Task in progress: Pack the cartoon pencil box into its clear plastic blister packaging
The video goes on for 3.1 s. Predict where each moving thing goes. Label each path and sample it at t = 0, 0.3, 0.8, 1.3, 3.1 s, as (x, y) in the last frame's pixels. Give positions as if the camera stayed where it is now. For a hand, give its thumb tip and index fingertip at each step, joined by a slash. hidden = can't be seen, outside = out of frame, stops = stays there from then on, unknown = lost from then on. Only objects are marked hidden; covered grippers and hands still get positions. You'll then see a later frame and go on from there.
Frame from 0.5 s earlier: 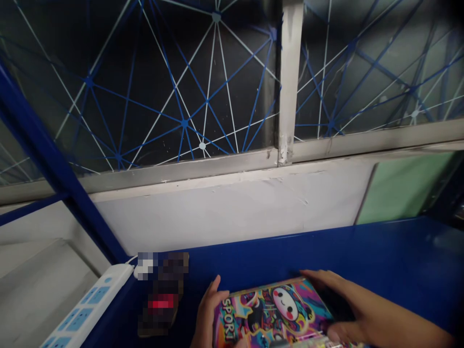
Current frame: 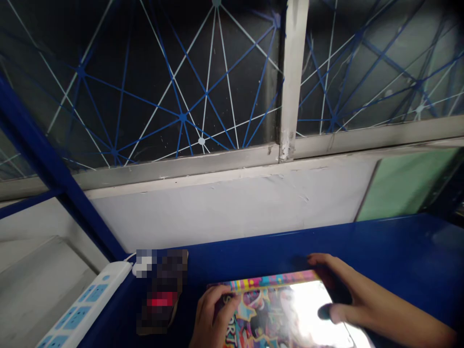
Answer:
colorful cartoon pencil box: (286, 314) (282, 308) (270, 292) (270, 294) hidden
right hand: (335, 322)/(311, 264) (335, 309)/(319, 277) (328, 293)/(319, 261) (322, 287)/(322, 272) (330, 319)/(305, 281)

